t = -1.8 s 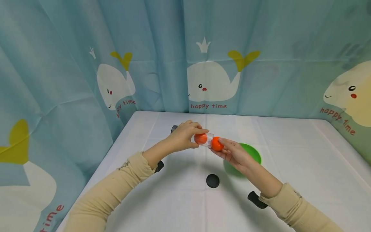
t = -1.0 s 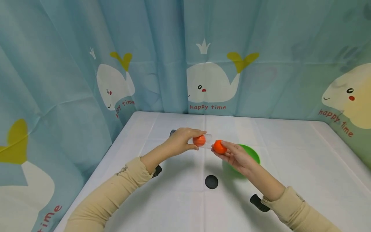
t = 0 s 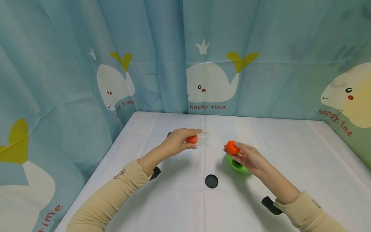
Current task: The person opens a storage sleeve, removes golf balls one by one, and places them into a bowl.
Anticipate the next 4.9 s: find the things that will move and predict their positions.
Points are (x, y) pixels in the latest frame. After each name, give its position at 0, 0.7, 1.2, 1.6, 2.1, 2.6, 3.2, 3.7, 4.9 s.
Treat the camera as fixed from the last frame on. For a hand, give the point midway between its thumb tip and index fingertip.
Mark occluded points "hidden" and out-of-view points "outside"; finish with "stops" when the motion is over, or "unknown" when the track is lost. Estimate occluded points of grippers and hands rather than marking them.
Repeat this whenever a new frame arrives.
clear plastic storage sleeve: (188, 139) (187, 139) (186, 141) (185, 142) (183, 143) (183, 145) (183, 146) (183, 146) (190, 142)
orange golf ball: (233, 148) (241, 148) (247, 148) (248, 150) (247, 151) (249, 154) (250, 158) (248, 160) (247, 162)
left hand: (199, 140) (197, 140) (194, 141) (194, 142) (191, 143) (190, 145) (191, 146) (191, 146) (200, 143)
right hand: (232, 144) (241, 144) (243, 144) (244, 147) (244, 150) (247, 156) (248, 162) (247, 164) (229, 142)

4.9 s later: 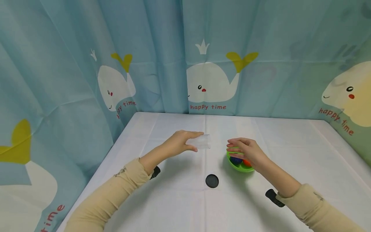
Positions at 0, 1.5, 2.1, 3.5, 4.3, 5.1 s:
clear plastic storage sleeve: (190, 142) (197, 137) (197, 133) (193, 136) (190, 135) (189, 140)
orange golf ball: hidden hidden hidden (222, 145) (230, 143) (235, 143)
right hand: (229, 141) (218, 139) (217, 137) (218, 137) (227, 139) (233, 139)

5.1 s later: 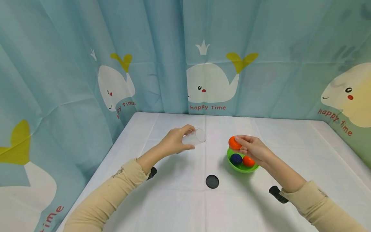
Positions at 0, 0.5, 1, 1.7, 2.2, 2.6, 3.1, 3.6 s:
clear plastic storage sleeve: (189, 140) (188, 145) (187, 149) (187, 153) stops
orange golf ball: (235, 143) (239, 146) (241, 148) (242, 149) (243, 151) stops
left hand: (195, 140) (192, 143) (191, 145) (189, 148) (192, 153) stops
right hand: (234, 139) (236, 143) (238, 146) (240, 148) (241, 152) stops

